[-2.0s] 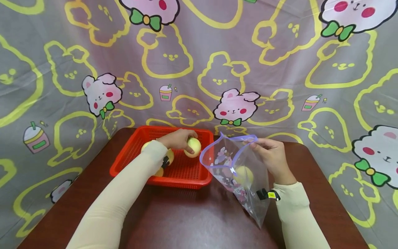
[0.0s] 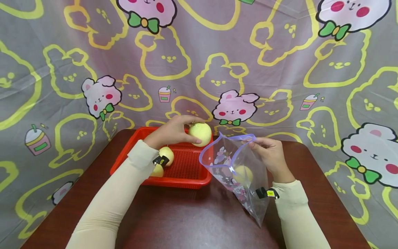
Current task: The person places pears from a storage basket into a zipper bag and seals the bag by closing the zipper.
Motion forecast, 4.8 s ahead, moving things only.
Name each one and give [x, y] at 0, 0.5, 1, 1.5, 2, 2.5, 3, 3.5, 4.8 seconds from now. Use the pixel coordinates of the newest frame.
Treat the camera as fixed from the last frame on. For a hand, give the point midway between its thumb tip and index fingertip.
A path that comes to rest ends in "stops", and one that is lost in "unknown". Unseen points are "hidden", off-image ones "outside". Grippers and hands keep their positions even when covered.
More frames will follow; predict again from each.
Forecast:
yellow pear: [200, 134] [207, 137] [214, 144] [220, 152] [222, 154] [224, 162] [227, 168] [230, 174] [238, 179]
left hand: [203, 133] [210, 138] [217, 146] [221, 153] [223, 155] [226, 160] [230, 166] [232, 174] [244, 177]

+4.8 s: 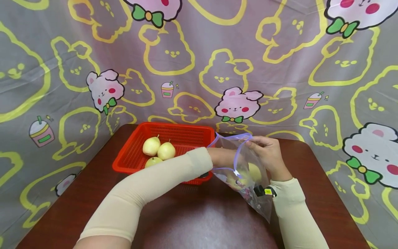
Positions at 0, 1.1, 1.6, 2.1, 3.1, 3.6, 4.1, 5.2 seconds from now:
clear zipper bag with purple seal: [244, 172] [245, 172] [245, 172] [244, 172] [238, 163] stops
yellow pear: [251, 172] [254, 172] [253, 171] [251, 171] [243, 166] [241, 167] stops
right hand: [246, 142] [244, 142] [245, 142] [245, 142] [260, 132] stops

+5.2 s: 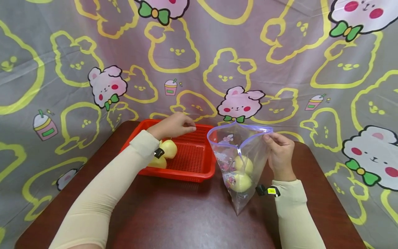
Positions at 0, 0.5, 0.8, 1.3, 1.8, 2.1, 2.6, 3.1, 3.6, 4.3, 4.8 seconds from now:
yellow pear: [169, 149] [169, 149] [169, 149] [169, 149] [169, 149] [169, 150] [171, 150] [171, 150] [175, 144] [179, 137] [184, 133]
left hand: [195, 130] [189, 131] [184, 134] [178, 136] [172, 144] [172, 145] [174, 148] [175, 148] [179, 141] [182, 134] [186, 130]

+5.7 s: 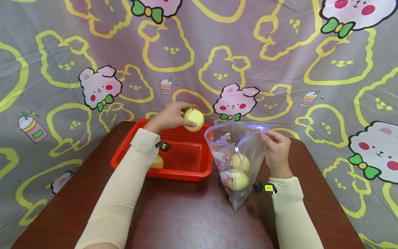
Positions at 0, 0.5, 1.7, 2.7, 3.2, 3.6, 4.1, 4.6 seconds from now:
yellow pear: [193, 120] [200, 116] [218, 118] [228, 131] [231, 137] [229, 139] [230, 140] [229, 150]
left hand: [195, 117] [202, 114] [220, 116] [230, 130] [232, 135] [232, 136] [233, 138] [231, 147]

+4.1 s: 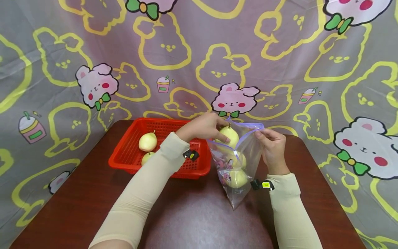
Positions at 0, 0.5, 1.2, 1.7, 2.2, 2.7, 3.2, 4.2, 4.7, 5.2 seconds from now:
yellow pear: [227, 139] [226, 148] [225, 157] [226, 160] [226, 164] stops
left hand: [230, 137] [229, 146] [228, 153] [227, 151] [223, 143] [227, 142] [225, 134] [211, 129] [200, 127] [191, 122]

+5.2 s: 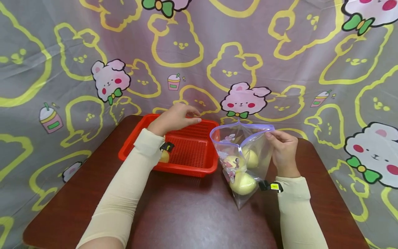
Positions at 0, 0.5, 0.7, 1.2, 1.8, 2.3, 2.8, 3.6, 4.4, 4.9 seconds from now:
yellow pear: [157, 138] [157, 138] [157, 138] [157, 138] [157, 138] [157, 138] [157, 138] [161, 139] [162, 136] [165, 129]
left hand: [200, 120] [187, 119] [183, 118] [173, 118] [166, 122] [162, 127] [160, 131] [163, 134] [165, 133] [168, 127]

